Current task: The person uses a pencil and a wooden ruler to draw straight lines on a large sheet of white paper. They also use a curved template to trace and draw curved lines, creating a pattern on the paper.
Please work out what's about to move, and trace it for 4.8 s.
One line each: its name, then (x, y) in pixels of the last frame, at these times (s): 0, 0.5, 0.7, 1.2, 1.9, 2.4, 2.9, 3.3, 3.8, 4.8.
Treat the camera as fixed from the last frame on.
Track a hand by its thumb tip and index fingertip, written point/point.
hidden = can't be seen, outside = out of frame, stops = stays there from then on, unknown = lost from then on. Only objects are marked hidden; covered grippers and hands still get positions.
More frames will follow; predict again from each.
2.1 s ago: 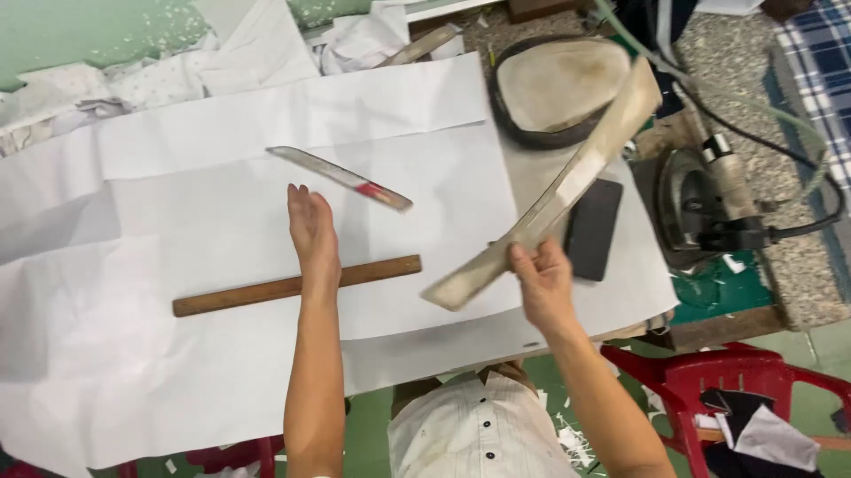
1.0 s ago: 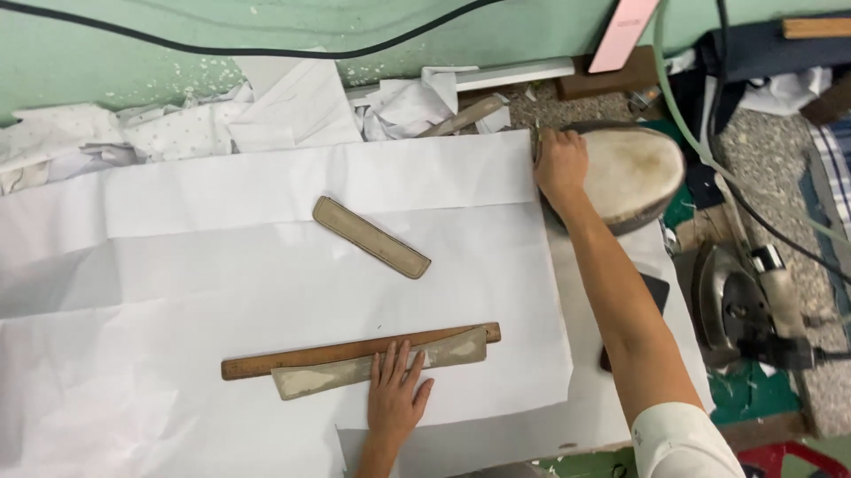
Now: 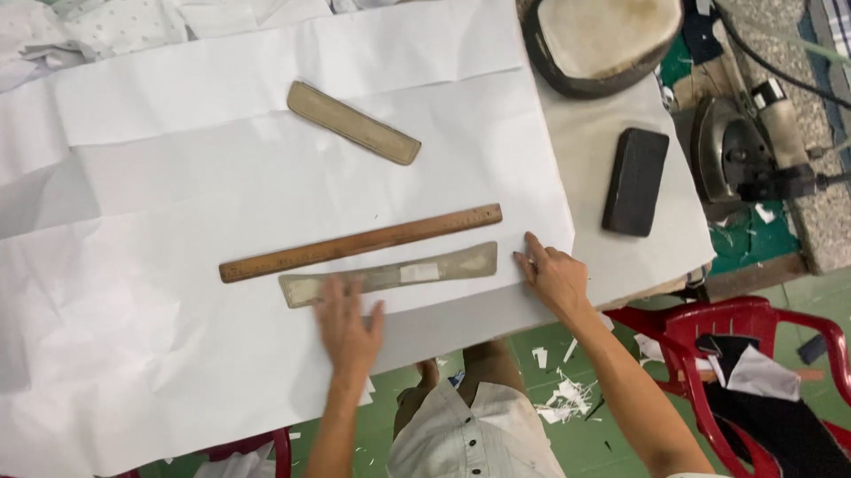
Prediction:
long curved collar template: (390, 276) (380, 285) (407, 282) (445, 282) (457, 285) (446, 288) stops
yellow pencil: (552, 76) (595, 211) (611, 262) (562, 253) (576, 259) (606, 246) (591, 257) (577, 265) (572, 185) (523, 295)
left hand: (382, 300)/(359, 275) (309, 325)/(274, 309) (366, 318)/(338, 299) (406, 326)/(382, 305) (475, 320)/(444, 296) (541, 317)/(518, 287) (546, 304)/(525, 273) (552, 295)/(534, 265) (551, 293)/(534, 267) (479, 273)/(531, 268)
right hand: (520, 256)/(527, 237) (589, 268)/(585, 257) (623, 260)/(607, 235) (538, 283)/(554, 252) (548, 282)/(567, 257) (600, 252)/(590, 244) (584, 262)/(574, 251) (570, 266)/(574, 266) (564, 186)/(564, 183) (523, 303)/(515, 294)

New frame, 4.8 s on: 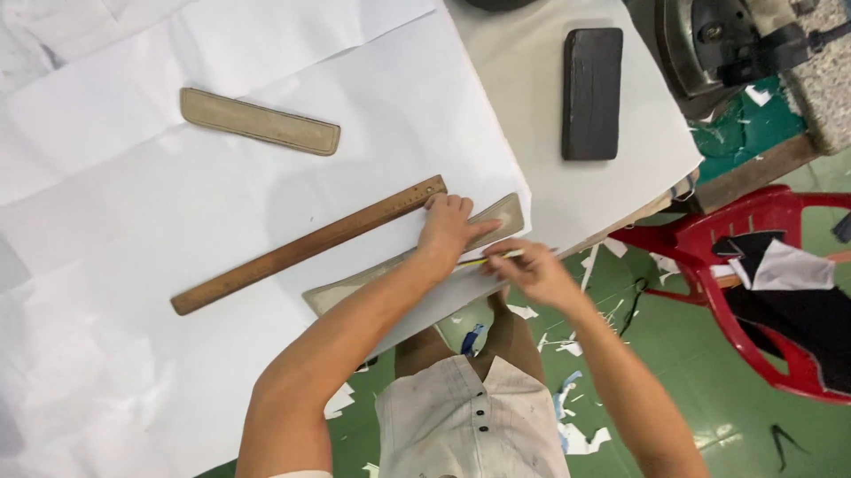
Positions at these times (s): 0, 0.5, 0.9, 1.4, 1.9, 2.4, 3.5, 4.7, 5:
wooden ruler: (310, 244) (310, 244) (310, 244) (299, 250) (138, 413) (174, 397) (190, 377) (191, 360) (191, 360)
yellow pencil: (489, 258) (557, 235) (614, 216) (509, 258) (388, 301) (353, 288) (340, 334) (456, 182) (449, 187)
left hand: (446, 240)/(502, 223) (435, 237)/(500, 222) (437, 239)/(502, 223) (358, 233)/(340, 222) (211, 356)/(229, 340) (243, 366)/(240, 352) (246, 357)/(246, 341) (392, 312)/(361, 290) (389, 309)/(350, 291)
right hand: (491, 267)/(481, 258) (391, 305)/(402, 319) (611, 219)/(606, 216) (498, 253)/(497, 252) (379, 299)/(372, 292) (331, 299)/(347, 271) (325, 332)/(327, 325) (448, 245)/(452, 182) (432, 249)/(445, 181)

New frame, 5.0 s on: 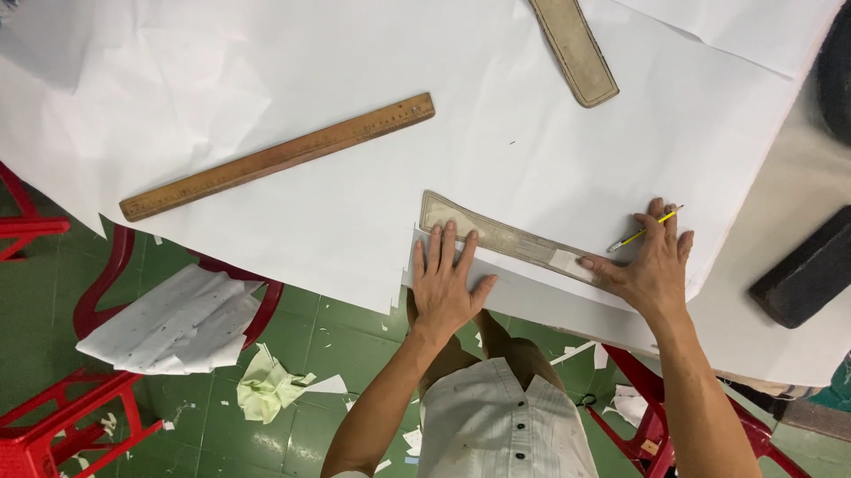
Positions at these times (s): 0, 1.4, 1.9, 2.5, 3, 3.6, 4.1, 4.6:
long curved collar template: (539, 251) (542, 250) (538, 249) (518, 246) (520, 245) (536, 251) (535, 250) (542, 252)
yellow pencil: (645, 228) (636, 286) (586, 231) (406, 187) (429, 157) (468, 263) (463, 265) (599, 306)
left hand: (497, 276)/(476, 232) (500, 272)/(487, 234) (502, 247)/(472, 230) (500, 246)/(463, 225) (499, 242)/(462, 225) (459, 226)/(497, 243) (451, 219)/(505, 244) (457, 216)/(507, 238)
right hand: (577, 262)/(636, 218) (600, 288)/(627, 274) (579, 237)/(583, 242) (394, 200)/(403, 199) (423, 164)/(425, 163) (460, 263)/(460, 253) (457, 262)/(457, 254) (596, 300)/(596, 299)

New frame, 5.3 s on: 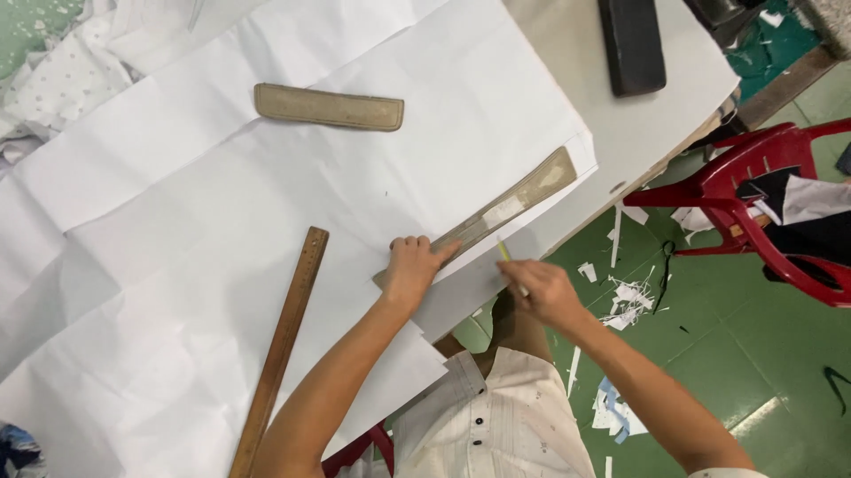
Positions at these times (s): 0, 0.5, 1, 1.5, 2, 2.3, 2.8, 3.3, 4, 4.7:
long curved collar template: (479, 224) (478, 220) (472, 181) (478, 179) (475, 177) (472, 175) (473, 173) (472, 178) (466, 185) (472, 180)
yellow pencil: (511, 266) (603, 166) (573, 122) (572, 119) (624, 79) (598, 91) (558, 79) (461, 157) (572, 139) (627, 114)
left hand: (416, 273)/(459, 242) (534, 253)/(499, 232) (520, 203)/(486, 186) (523, 200)/(487, 181) (538, 192)/(505, 173) (579, 161)/(543, 139) (576, 159)/(544, 137) (570, 160)/(544, 151) (489, 179)/(537, 144) (482, 164)/(542, 142)
right hand: (508, 279)/(498, 268) (592, 189)/(591, 167) (566, 143)/(563, 122) (563, 143)/(562, 121) (623, 75)/(608, 77) (592, 91)/(594, 93) (554, 88)/(561, 88) (460, 159)/(454, 160) (574, 140)/(563, 139) (626, 117)/(621, 114)

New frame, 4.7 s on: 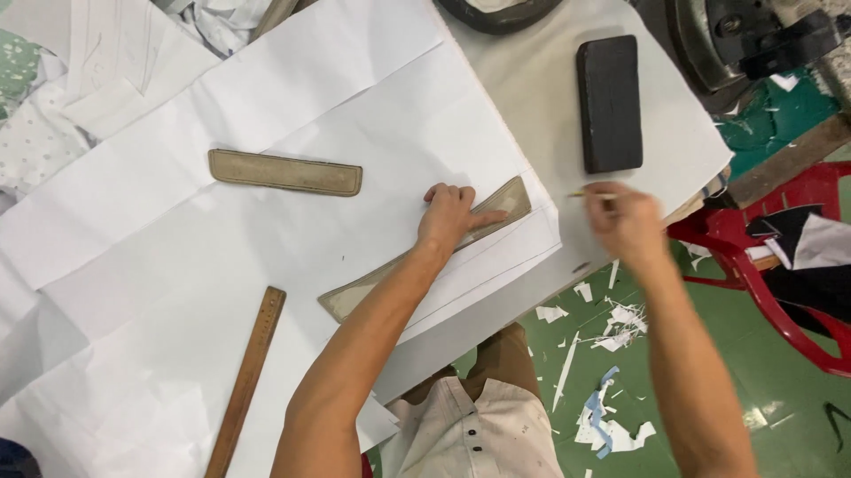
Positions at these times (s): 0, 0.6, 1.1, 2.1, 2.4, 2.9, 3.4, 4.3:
long curved collar template: (425, 252) (424, 251) (424, 249) (415, 257) (415, 257) (415, 257) (418, 256) (408, 262)
wooden ruler: (243, 389) (230, 414) (206, 422) (211, 395) (214, 392) (219, 388) (209, 373) (209, 373)
yellow pencil: (593, 195) (461, 280) (373, 292) (378, 326) (359, 335) (355, 329) (445, 245) (475, 185)
left hand: (441, 230)/(504, 212) (274, 347)/(241, 346) (288, 370)/(280, 357) (282, 357)/(283, 340) (284, 355)/(284, 339) (285, 353)/(285, 337) (353, 335)/(333, 323) (408, 304)/(368, 293)
right hand: (591, 199)/(588, 193) (447, 272)/(444, 269) (354, 303)/(359, 275) (361, 311)/(357, 290) (344, 342)/(346, 335) (342, 334)/(343, 328) (432, 249)/(414, 238) (457, 239)/(465, 174)

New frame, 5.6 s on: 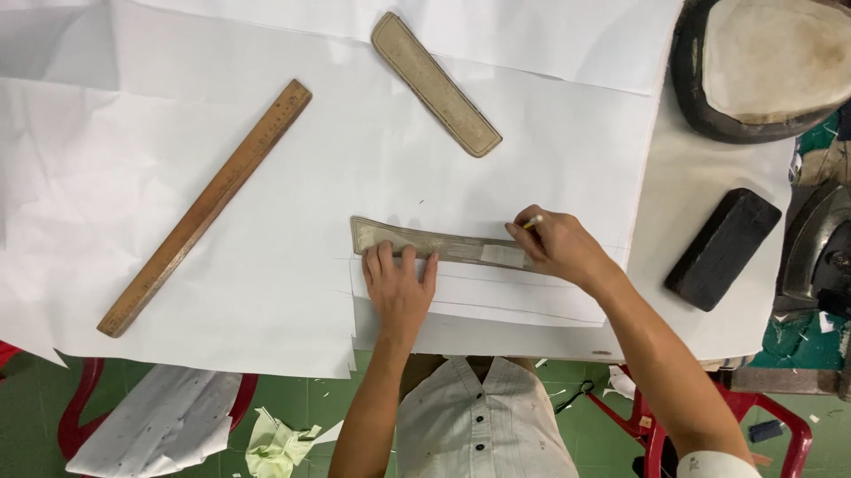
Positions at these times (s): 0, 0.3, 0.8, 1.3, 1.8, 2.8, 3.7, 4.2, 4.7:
long curved collar template: (468, 250) (465, 248) (444, 249) (444, 252) (464, 252) (472, 249) (464, 280) (484, 250) (493, 245)
yellow pencil: (531, 223) (479, 228) (329, 224) (352, 175) (415, 269) (607, 319) (698, 274) (674, 275) (602, 285)
black rectangular block: (723, 248) (723, 248) (723, 248) (723, 248) (723, 248) (723, 248) (726, 248) (750, 223) (750, 223)
left hand: (435, 256)/(412, 250) (435, 251)/(400, 245) (430, 251)/(393, 243) (422, 250)/(388, 244) (377, 239)/(410, 241) (389, 254)/(429, 244) (430, 326)/(413, 289) (504, 300)/(493, 263) (510, 294)/(499, 255)
right hand: (512, 234)/(519, 232) (484, 235)/(498, 238) (320, 240)/(333, 238) (345, 186)/(353, 182) (406, 270)/(405, 263) (594, 315)/(598, 301) (659, 279)/(683, 269) (646, 277)/(664, 263) (577, 295)/(590, 278)

